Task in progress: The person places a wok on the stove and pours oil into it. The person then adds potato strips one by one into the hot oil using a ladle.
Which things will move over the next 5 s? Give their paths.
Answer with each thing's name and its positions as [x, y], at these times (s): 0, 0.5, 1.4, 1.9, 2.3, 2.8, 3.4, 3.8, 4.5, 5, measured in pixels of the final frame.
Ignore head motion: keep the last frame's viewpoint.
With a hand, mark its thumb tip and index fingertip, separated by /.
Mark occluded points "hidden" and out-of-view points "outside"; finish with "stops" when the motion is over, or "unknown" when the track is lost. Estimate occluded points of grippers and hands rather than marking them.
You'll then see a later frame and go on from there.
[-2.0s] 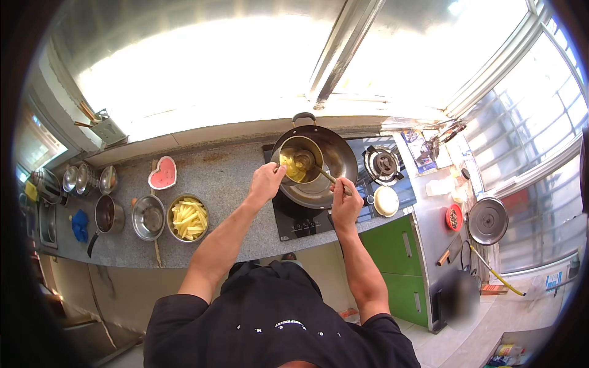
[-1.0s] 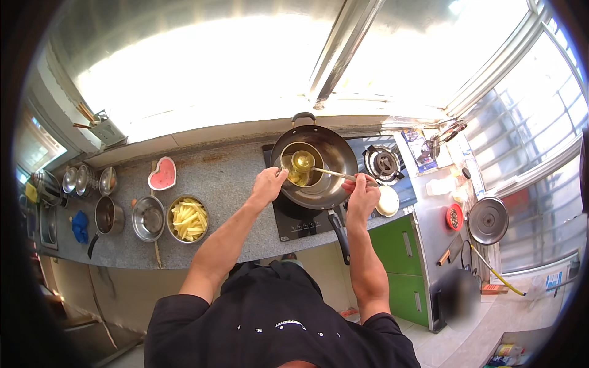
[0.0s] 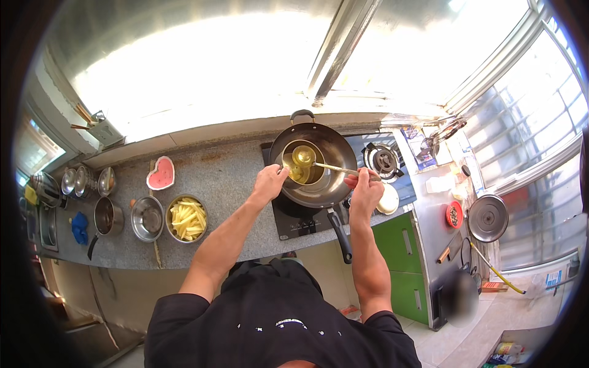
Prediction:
steel oil pot with handle: [302, 162] [303, 163] [296, 156] [294, 156] [294, 156] [293, 151] [295, 151] [299, 146] [318, 137] [323, 141]
small metal ladle: [326, 167] [326, 167] [342, 173] [342, 172] [344, 174] [348, 176] [338, 182] stops
left hand: [288, 168]/[277, 177] [288, 168]/[278, 177] [284, 161]/[273, 169] [283, 161]/[271, 169] [284, 160]/[271, 168] [286, 154]/[273, 161] [293, 157]/[285, 157] [298, 159]/[291, 156] [300, 160]/[300, 161] [303, 162]/[300, 164]
right hand: [365, 169]/[359, 171] [367, 170]/[359, 171] [360, 181]/[358, 179] [345, 193]/[347, 188] [352, 192]/[354, 188] [362, 191]/[361, 189] [354, 193]/[352, 191] [353, 193]/[351, 192] [344, 199]/[347, 194] [339, 208]/[342, 202]

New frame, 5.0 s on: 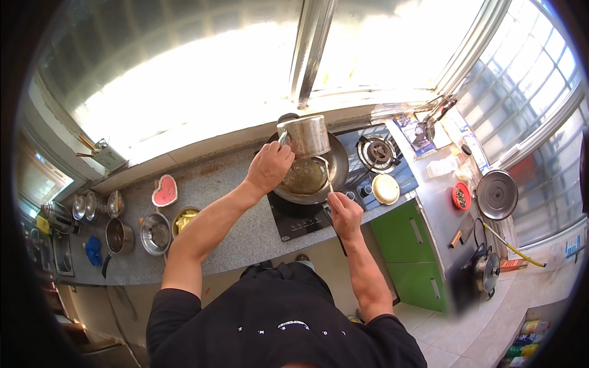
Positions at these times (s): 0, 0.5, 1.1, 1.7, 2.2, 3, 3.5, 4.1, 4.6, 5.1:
steel oil pot with handle: [305, 137] [309, 136] [308, 137] [308, 138] [307, 138] [308, 138] [307, 140] [307, 140] [309, 139] [316, 142]
small metal ladle: [329, 178] [331, 178] [330, 177] [330, 172] [330, 169] [327, 169] [323, 171] [330, 167] [317, 171] [301, 177]
left hand: [288, 160]/[285, 162] [293, 161]/[287, 161] [293, 163]/[286, 162] [293, 163]/[287, 163] [292, 162]/[286, 162] [292, 163]/[286, 162] [291, 163]/[286, 163] [290, 165]/[285, 165] [293, 166]/[287, 165] [298, 168]/[292, 168]
right hand: [330, 200]/[332, 194] [332, 204]/[333, 197] [332, 203]/[333, 197] [332, 198]/[333, 191] [331, 195]/[332, 188] [331, 196]/[329, 189] [329, 199]/[326, 191] [334, 190]/[331, 182] [321, 193]/[319, 185] [308, 202]/[306, 195]

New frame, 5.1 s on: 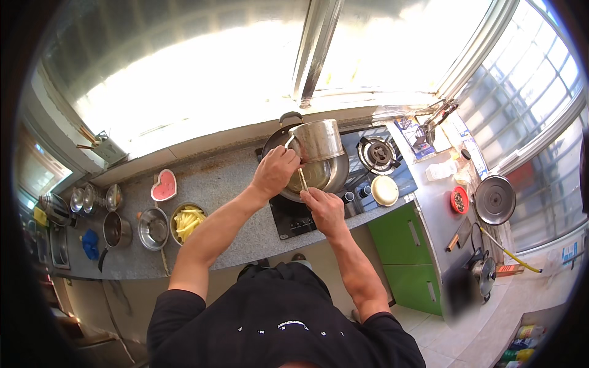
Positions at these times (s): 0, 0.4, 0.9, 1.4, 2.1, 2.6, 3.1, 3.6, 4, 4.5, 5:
steel oil pot with handle: [318, 141] [311, 139] [307, 140] [306, 137] [291, 141] [291, 139] [290, 140] [297, 144] [283, 138] [285, 144] [288, 146]
small metal ladle: [302, 176] [317, 171] [329, 165] [313, 167] [305, 179] [328, 153] [314, 165] [304, 178] [310, 175] [324, 152] [317, 155]
left hand: [299, 167]/[293, 166] [293, 163]/[286, 163] [290, 165]/[284, 164] [292, 164]/[285, 164] [282, 152]/[273, 161] [283, 157]/[273, 159] [285, 157]/[276, 161] [290, 157]/[283, 166] [267, 147]/[271, 159] [270, 152]/[261, 162] [280, 156]/[270, 164]
right hand: [308, 200]/[306, 193] [321, 195]/[321, 190] [332, 184]/[330, 178] [317, 188]/[315, 183] [311, 200]/[310, 195] [332, 169]/[334, 164] [318, 185]/[317, 179] [308, 199]/[306, 194] [313, 196]/[314, 191] [330, 169]/[331, 163] [319, 175]/[318, 168]

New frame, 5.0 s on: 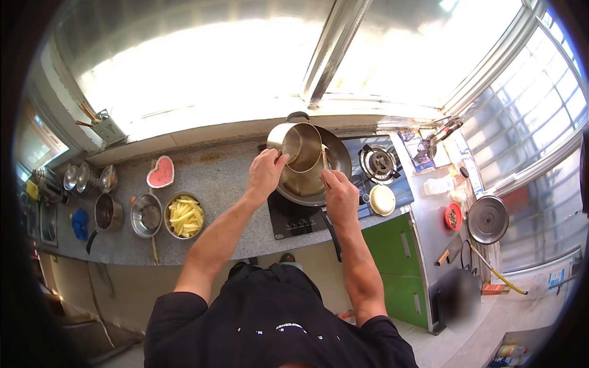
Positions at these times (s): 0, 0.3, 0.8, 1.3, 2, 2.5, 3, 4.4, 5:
steel oil pot with handle: [295, 146] [298, 145] [291, 140] [275, 138] [264, 144] [261, 155] [288, 178] [445, 224] [439, 217]
small metal ladle: [325, 160] [322, 170] [315, 179] [320, 175] [322, 176] [319, 165] [302, 188] [454, 234] [447, 226]
left hand: [286, 156]/[275, 163] [289, 157]/[280, 166] [276, 149]/[278, 164] [258, 145]/[257, 159] [250, 151]/[252, 166] [248, 163]/[245, 176] [275, 183]/[267, 193] [435, 225]/[426, 231] [429, 220]/[422, 226]
right hand: [324, 180]/[325, 173] [318, 190]/[317, 186] [313, 201]/[312, 195] [320, 195]/[321, 191] [329, 193]/[332, 189] [350, 194]/[345, 190] [334, 207]/[329, 205] [448, 252]/[445, 260] [454, 238]/[447, 241]

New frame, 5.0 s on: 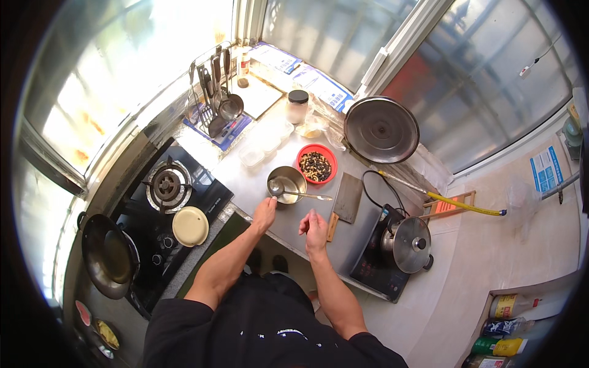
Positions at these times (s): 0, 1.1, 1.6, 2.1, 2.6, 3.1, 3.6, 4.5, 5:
left hand: [274, 198]/[273, 208] [206, 241]/[198, 223] [158, 303]/[152, 279] [151, 339]/[137, 314] [121, 335]/[117, 323] [106, 321]/[105, 312] [111, 323]/[111, 316] [113, 331]/[113, 324] [121, 339]/[122, 336]
right hand: [314, 211]/[306, 222] [220, 284]/[203, 242] [174, 327]/[160, 296] [164, 362]/[151, 330] [128, 338]/[122, 334] [108, 321]/[106, 319] [115, 323]/[114, 320] [114, 329]/[114, 326] [114, 329]/[114, 325]

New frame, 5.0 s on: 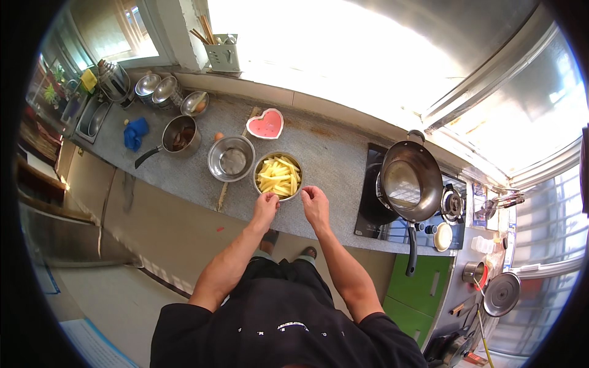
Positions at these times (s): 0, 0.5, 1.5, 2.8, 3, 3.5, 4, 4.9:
steel bowl of potato strips: [278, 177] [280, 177] [348, 193] [371, 204] stops
single potato strip: hidden hidden hidden [390, 209] [397, 208] [400, 211] [412, 201] hidden
left hand: [277, 196]/[276, 194] [264, 189]/[262, 188] [323, 192]/[323, 187] [345, 202]/[346, 196] [344, 201]/[345, 196] stops
right hand: [304, 192]/[305, 189] [282, 184]/[282, 175] [351, 201]/[357, 195] [390, 217]/[395, 215] [398, 215]/[403, 215] [404, 211]/[406, 208] [406, 213]/[408, 212] [373, 204]/[374, 201]

